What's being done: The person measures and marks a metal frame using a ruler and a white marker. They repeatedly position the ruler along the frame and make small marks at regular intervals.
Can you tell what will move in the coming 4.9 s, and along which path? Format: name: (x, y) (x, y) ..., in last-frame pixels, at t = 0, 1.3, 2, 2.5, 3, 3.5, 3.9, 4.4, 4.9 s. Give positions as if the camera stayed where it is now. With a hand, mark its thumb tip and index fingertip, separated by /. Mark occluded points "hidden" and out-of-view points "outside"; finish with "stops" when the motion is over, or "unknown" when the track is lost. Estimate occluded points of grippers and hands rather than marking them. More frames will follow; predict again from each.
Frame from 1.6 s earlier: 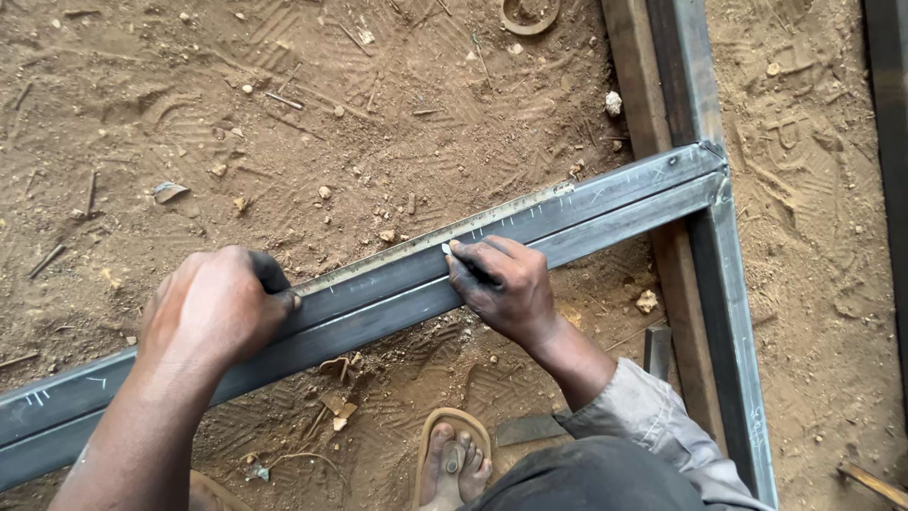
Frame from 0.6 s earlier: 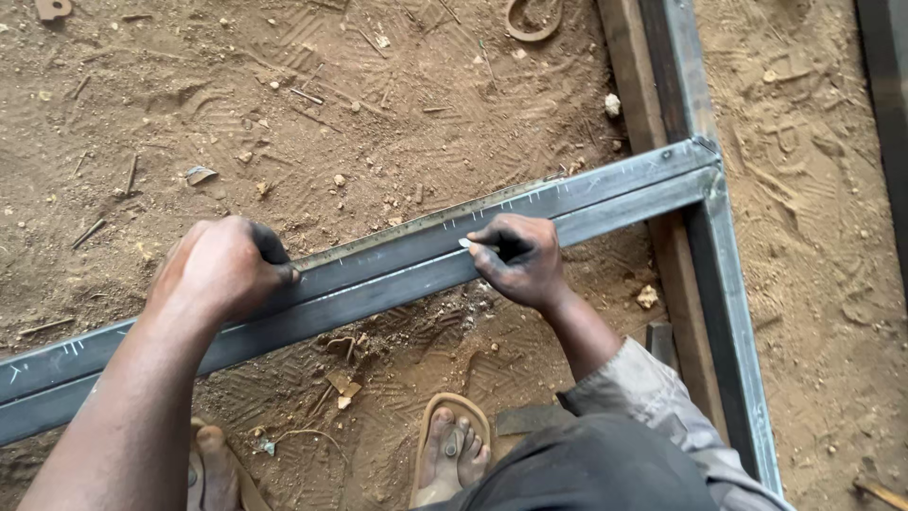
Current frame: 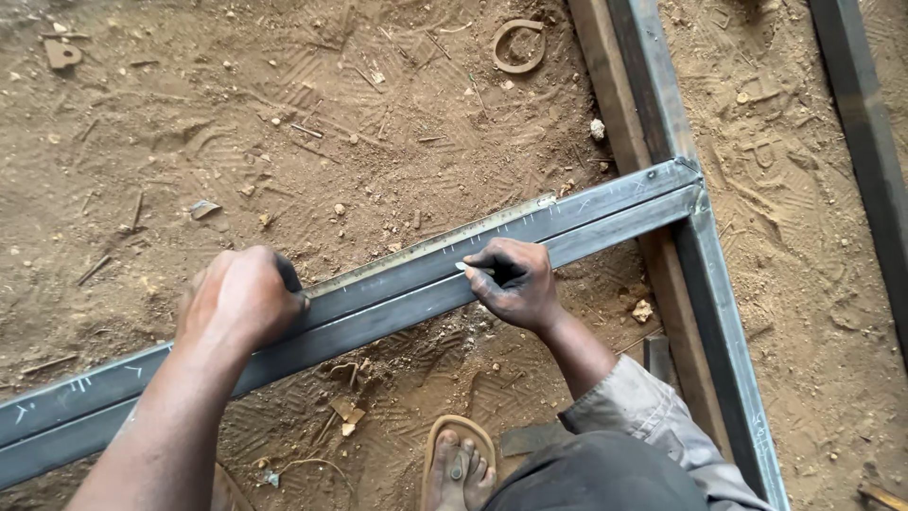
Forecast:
white chalk marker: (464, 267) (422, 288) (432, 257) (438, 265) (426, 263) (433, 271) (442, 283) (437, 282) (418, 270)
right hand: (468, 269)/(473, 264) (434, 297)/(430, 283) (433, 264)/(439, 255) (437, 267)/(442, 265) (428, 271)/(429, 257) (434, 273)/(440, 271) (445, 285)/(452, 279) (440, 285)/(446, 279) (420, 279)/(423, 267)

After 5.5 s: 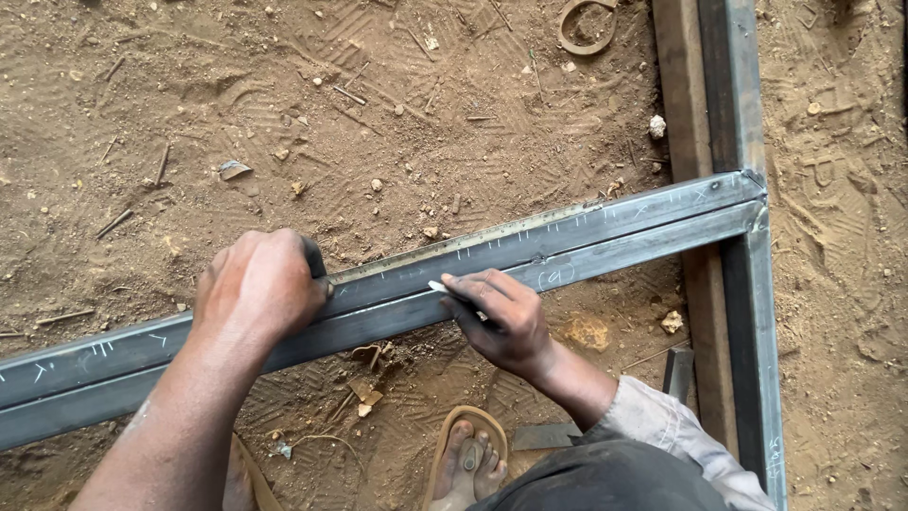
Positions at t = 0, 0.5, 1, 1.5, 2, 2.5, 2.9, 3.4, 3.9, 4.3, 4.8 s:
white chalk marker: (438, 287) (445, 279) (438, 264) (440, 273) (435, 269) (439, 289) (438, 291) (437, 291) (436, 295) stops
right hand: (447, 299)/(447, 278) (447, 286)/(452, 275) (439, 274)/(444, 261) (440, 280)/(444, 270) (434, 278)/(439, 265) (439, 290)/(445, 286) (442, 295)/(448, 288) (442, 296)/(445, 289) stops

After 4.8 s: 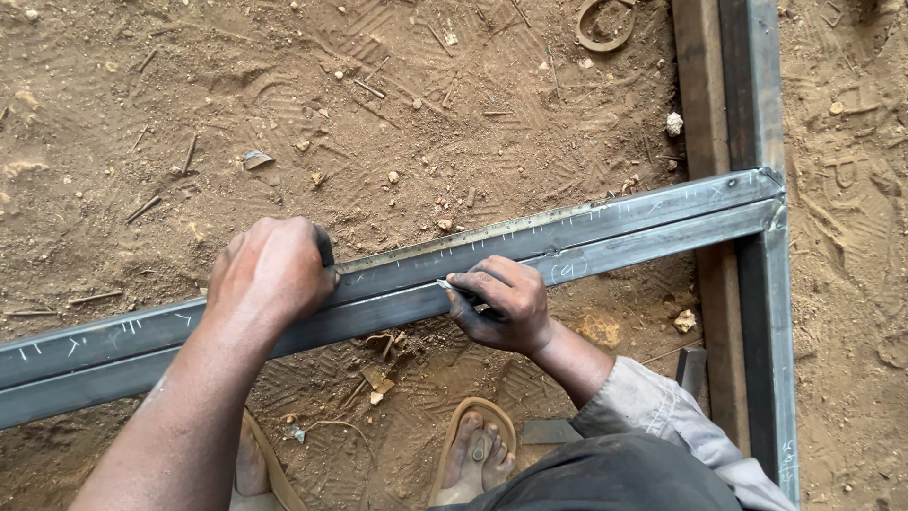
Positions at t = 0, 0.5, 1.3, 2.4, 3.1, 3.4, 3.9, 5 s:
metal measuring tape: (465, 237) (463, 237) (464, 236) (347, 154) (368, 165) (368, 162) (359, 170) (427, 203)
white chalk marker: (445, 285) (440, 285) (438, 284) (445, 273) (405, 272) (422, 311) (448, 307) (592, 274)
left hand: (319, 276)/(325, 268) (323, 280)/(325, 270) (328, 281)/(327, 271) (235, 313)/(211, 298) (265, 313)/(255, 301) (267, 306)/(249, 292) (264, 303)/(240, 294) (314, 307)/(294, 296)
right hand: (450, 288)/(452, 280) (445, 289)/(449, 279) (442, 292)/(444, 277) (447, 281)/(450, 266) (410, 283)/(413, 269) (427, 310)/(436, 299) (462, 295)/(453, 281) (600, 273)/(613, 234)

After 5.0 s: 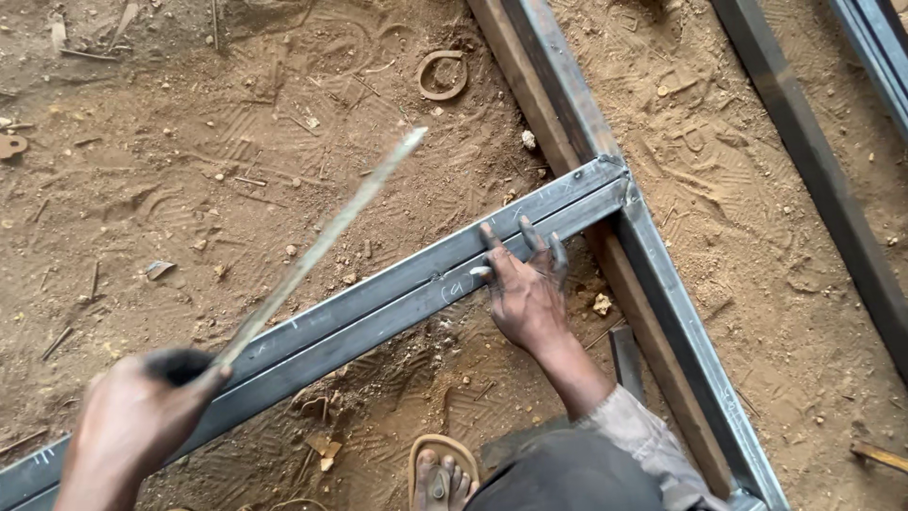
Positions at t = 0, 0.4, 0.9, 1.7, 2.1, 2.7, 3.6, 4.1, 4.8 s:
metal measuring tape: (321, 247) (461, 209) (479, 206) stops
white chalk marker: (481, 271) (506, 262) (498, 254) (510, 209) (495, 203) (514, 206) (485, 215) (482, 221) (482, 238)
left hand: (225, 372)/(209, 366) (357, 280)/(351, 270) (378, 262)/(377, 256) (385, 261)/(378, 256) (382, 261)/(378, 256) (379, 262)/(375, 256) (380, 261)/(376, 257) (378, 259)/(376, 256) (378, 267)/(374, 260)
right hand: (494, 267)/(482, 230) (508, 268)/(511, 261) (500, 260)/(500, 249) (511, 212)/(512, 201) (498, 207)/(500, 196) (515, 206)/(515, 202) (486, 217)/(488, 211) (489, 224)/(491, 216) (485, 237)/(486, 230)

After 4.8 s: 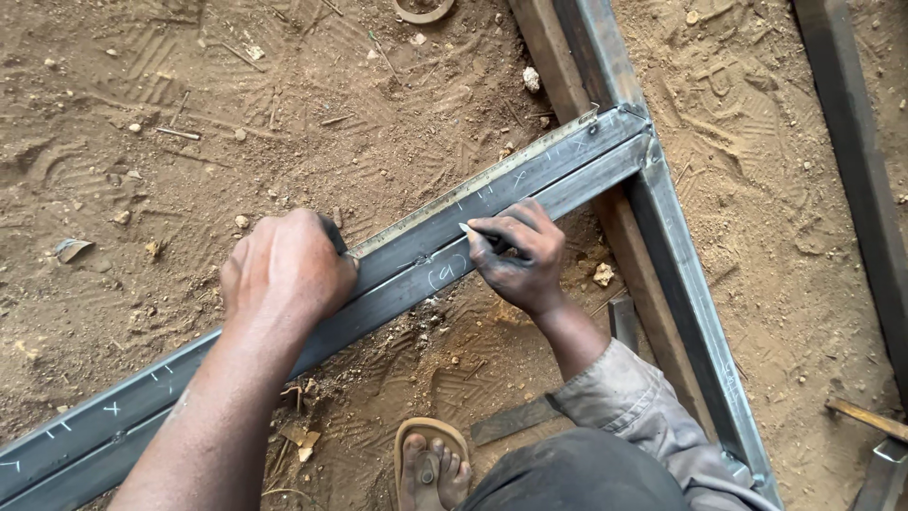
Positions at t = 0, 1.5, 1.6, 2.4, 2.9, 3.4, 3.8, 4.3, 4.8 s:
white chalk marker: (467, 229) (444, 218) (457, 217) (452, 214) (446, 251) (434, 230) (435, 232) (421, 261) (420, 234)
right hand: (471, 228)/(473, 220) (450, 229)/(453, 216) (460, 225)/(463, 213) (457, 221)/(459, 209) (453, 258)/(455, 245) (438, 241)/(442, 226) (442, 240)/(444, 226) (434, 270)/(433, 257) (426, 244)/(430, 229)

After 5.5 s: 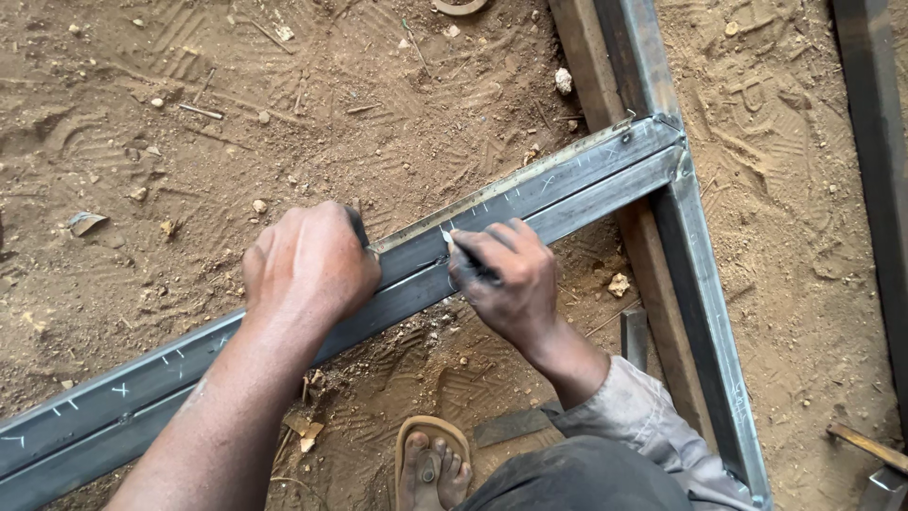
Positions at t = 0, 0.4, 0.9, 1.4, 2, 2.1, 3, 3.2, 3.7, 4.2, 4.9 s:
metal measuring tape: (494, 189) (495, 191) (498, 188) (500, 190) (493, 197) (483, 202) (467, 211) stops
white chalk marker: (448, 238) (425, 252) (415, 252) (470, 213) (482, 176) (484, 175) (409, 309) (438, 270) (435, 244) (431, 247) (419, 248)
left hand: (351, 264)/(357, 252) (349, 257)/(354, 251) (355, 263)/(358, 250) (352, 261)/(358, 253) (363, 266)/(349, 258) (358, 276)/(321, 273) (313, 297)/(295, 289) stops
right hand: (453, 248)/(459, 234) (432, 262)/(435, 246) (418, 260)/(421, 243) (475, 221)/(485, 210) (490, 177)/(491, 171) (490, 177)/(491, 168) (418, 292)/(420, 295) (444, 278)/(447, 267) (441, 250)/(445, 236) (439, 256)/(442, 242) (425, 257)/(429, 245)

